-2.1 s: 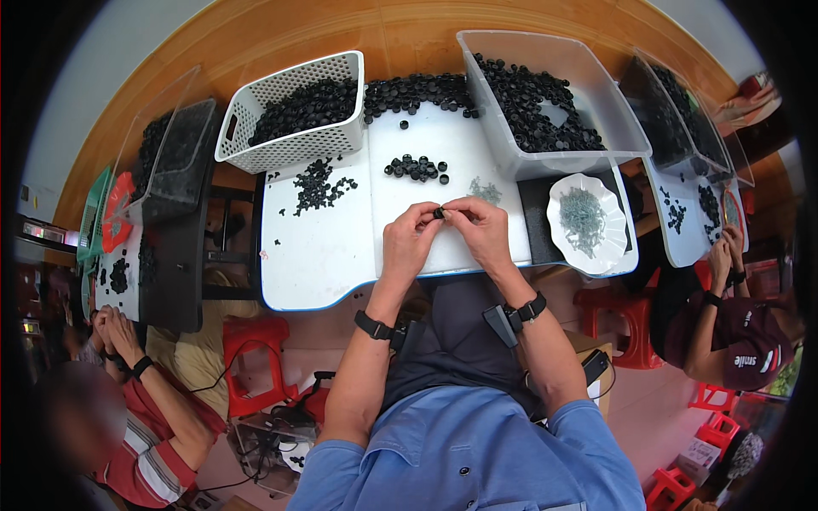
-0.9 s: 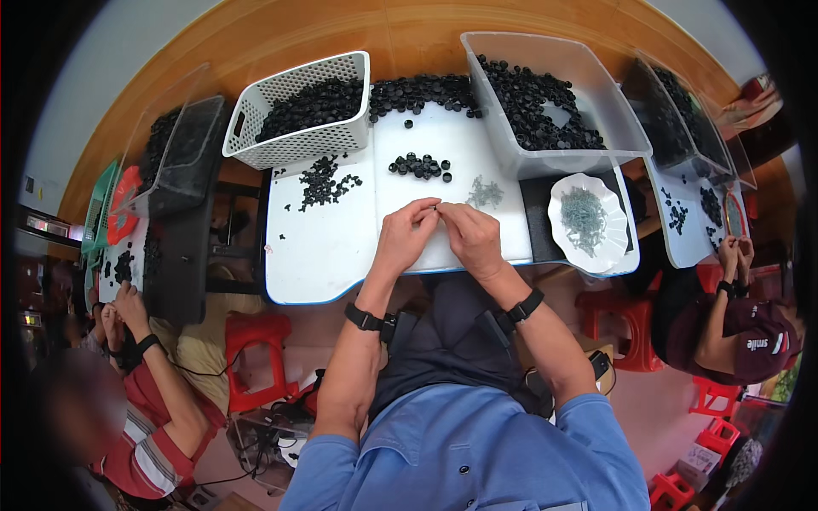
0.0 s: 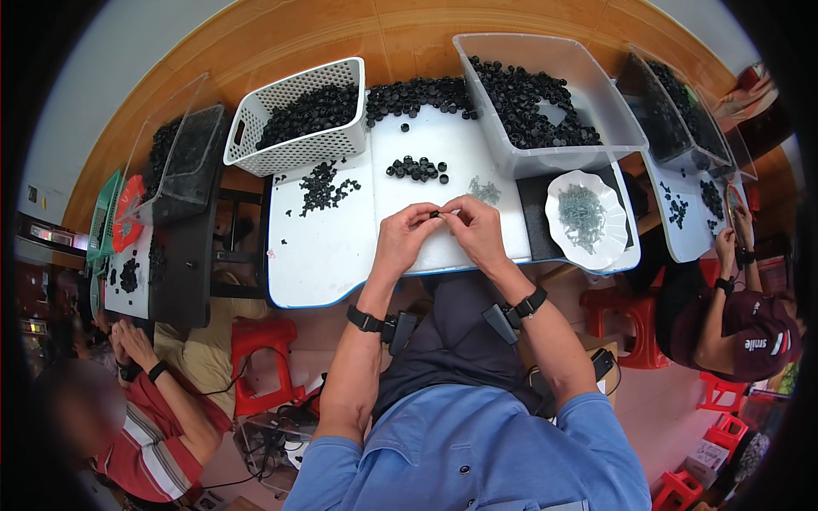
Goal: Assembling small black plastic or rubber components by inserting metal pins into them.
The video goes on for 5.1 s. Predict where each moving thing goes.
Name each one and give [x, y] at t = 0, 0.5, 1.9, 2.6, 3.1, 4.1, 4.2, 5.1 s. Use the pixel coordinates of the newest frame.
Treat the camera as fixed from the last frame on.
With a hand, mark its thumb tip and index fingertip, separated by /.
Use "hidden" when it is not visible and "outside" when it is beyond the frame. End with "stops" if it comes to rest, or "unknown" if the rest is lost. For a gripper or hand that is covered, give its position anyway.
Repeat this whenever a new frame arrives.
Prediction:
black round cap: hidden hidden hidden hidden hidden [414, 176] [413, 185] [388, 179]
left hand: [438, 220]/[437, 209] [437, 219]/[435, 210] [440, 219]/[436, 209] [442, 217]/[437, 207] [438, 217]/[431, 204] [417, 185]/[415, 168] [418, 192]/[418, 172] [392, 186]/[384, 176]
right hand: [443, 216]/[445, 211] [486, 196]/[487, 193] [471, 210]/[473, 208] [477, 201]/[475, 197] [460, 216]/[454, 210] [456, 212]/[455, 206] [455, 216]/[455, 209] [449, 216]/[449, 208]

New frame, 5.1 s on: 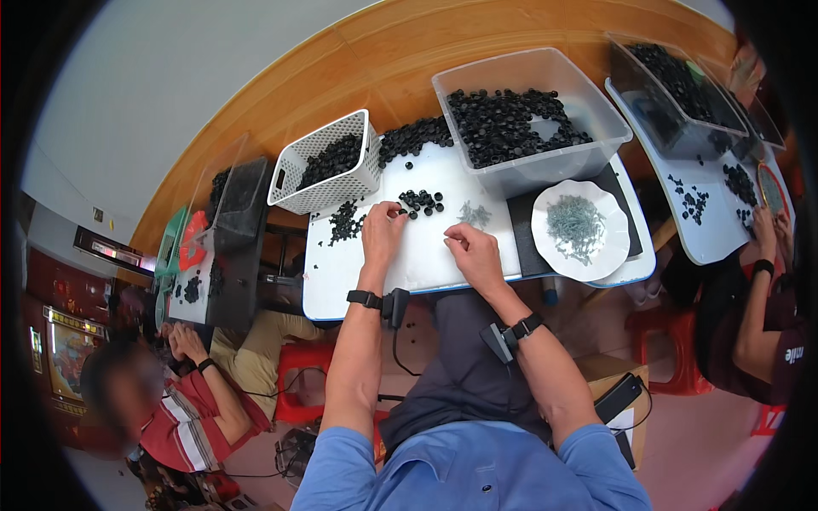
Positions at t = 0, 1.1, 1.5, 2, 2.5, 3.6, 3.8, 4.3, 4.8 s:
black round cap: [401, 212] [420, 214] [441, 229] [442, 229] [437, 230] [436, 230] [439, 230] [407, 216] [418, 224]
left hand: [404, 218]/[397, 210] [425, 221]/[419, 213] [445, 235]/[439, 225] [445, 235]/[440, 223] [443, 234]/[438, 224] [439, 233]/[436, 223] [440, 235]/[437, 225] [406, 222]/[398, 208] [421, 228]/[415, 219]
right hand: [448, 240]/[448, 233] [456, 234]/[457, 228] [447, 223]/[447, 220] [448, 226]/[447, 222] [443, 230]/[445, 224] [444, 227]/[441, 223] [445, 228]/[443, 221] [451, 221]/[449, 214] [446, 226]/[444, 219]

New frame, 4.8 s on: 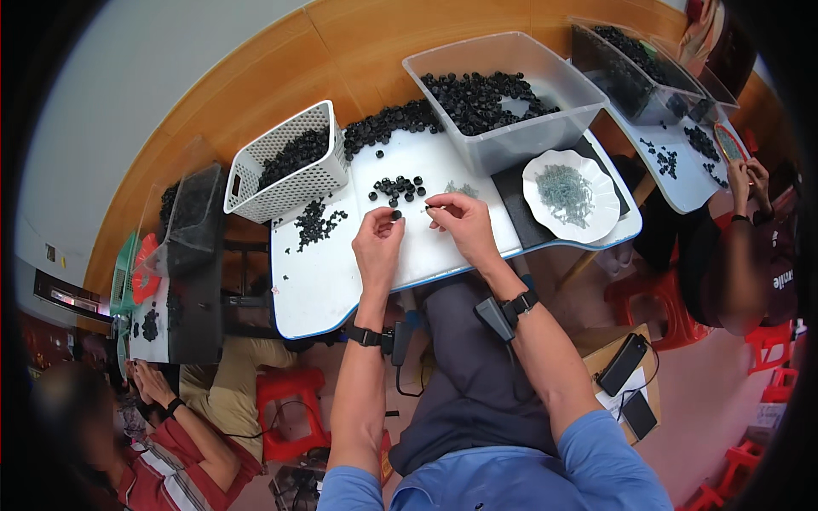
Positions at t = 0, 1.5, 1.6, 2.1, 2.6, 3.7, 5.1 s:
black round cap: [396, 215] [421, 226] [421, 225] [422, 224] [418, 226] [418, 225] [410, 217]
left hand: [400, 218]/[392, 210] [422, 231]/[416, 217] [423, 232]/[417, 217] [424, 231]/[418, 219] [422, 232]/[417, 219] [420, 231]/[418, 220] [415, 220]/[410, 213]
right hand: [431, 211]/[426, 204] [428, 221]/[424, 216] [429, 220]/[425, 216] [430, 221]/[426, 217] [427, 224]/[424, 218] [427, 223]/[424, 219] [457, 215]/[459, 212]

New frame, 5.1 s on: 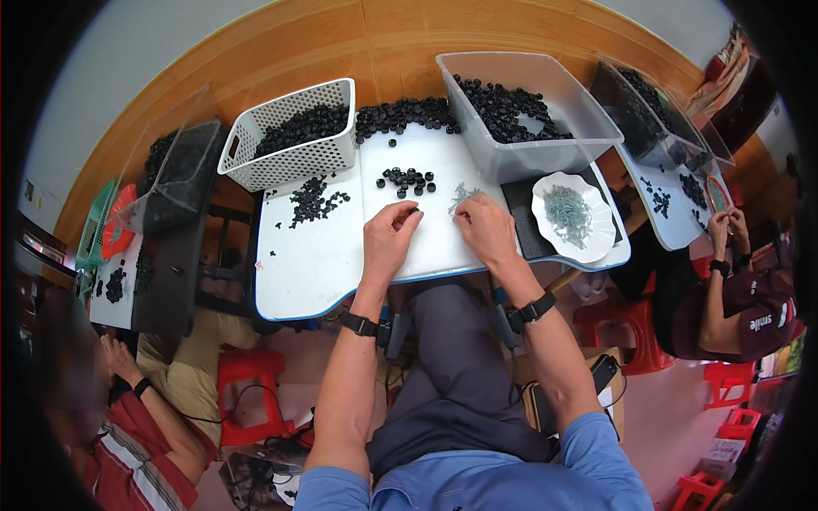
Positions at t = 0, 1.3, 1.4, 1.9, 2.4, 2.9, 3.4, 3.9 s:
black round cap: hidden [392, 188] [391, 188] [413, 199] [435, 217] [436, 219] stops
small metal pin: hidden hidden hidden [453, 207] [445, 219] stops
left hand: [419, 214]/[414, 207] [399, 195]/[396, 186] [397, 193]/[394, 184] [415, 206]/[413, 196] [440, 223]/[435, 211] [439, 224]/[434, 211] [442, 226]/[440, 214] [443, 228]/[439, 215]

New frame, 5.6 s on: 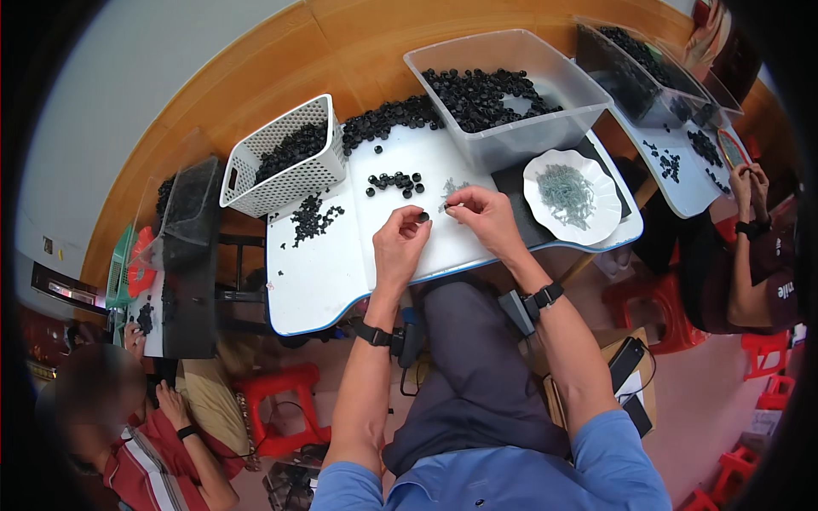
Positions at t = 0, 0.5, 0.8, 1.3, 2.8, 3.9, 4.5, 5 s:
right hand: [449, 210]/[448, 203] [439, 214]/[438, 206] [437, 218]/[436, 210] [443, 219]/[439, 211] [443, 219]/[438, 213] [439, 223]/[434, 217] [443, 221]/[440, 217] [448, 213]/[449, 209]

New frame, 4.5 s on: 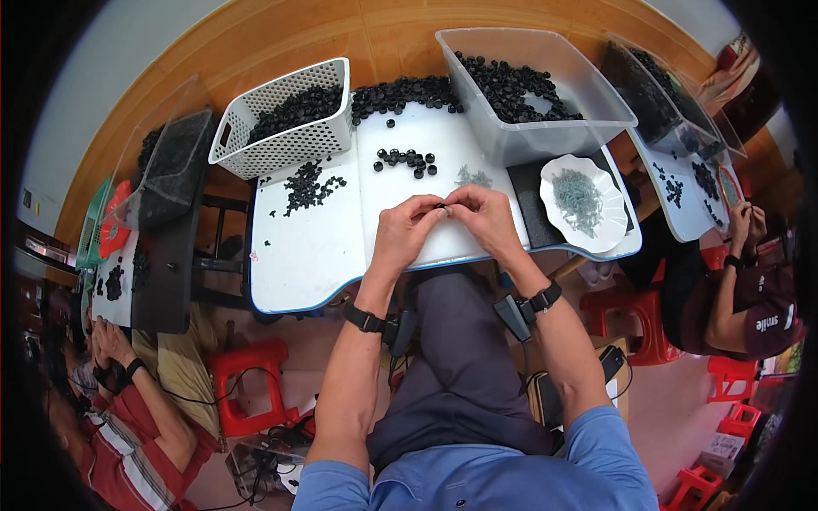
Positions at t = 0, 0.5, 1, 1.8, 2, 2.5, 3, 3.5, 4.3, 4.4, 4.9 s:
black round cap: [440, 207] [437, 205] [425, 195] [422, 193] hidden hidden hidden hidden hidden hidden hidden
black round cap: hidden hidden hidden hidden hidden hidden hidden [385, 167] [387, 193] [387, 195] [395, 184]
left hand: [441, 212]/[440, 201] [440, 212]/[438, 202] [430, 200]/[427, 191] [427, 196]/[425, 189] [428, 193]/[426, 187] [427, 196]/[423, 188] [311, 111]/[286, 94] [390, 174]/[387, 163] [390, 199]/[382, 187] [391, 202]/[383, 187] [402, 190]/[398, 179]
right hand: [451, 208]/[447, 203] [458, 199]/[459, 196] [468, 192]/[466, 187] [470, 199]/[465, 193] [466, 194]/[461, 190] [468, 187]/[466, 179] [466, 193]/[466, 188] [461, 194]/[463, 188] [462, 198]/[463, 192] stops

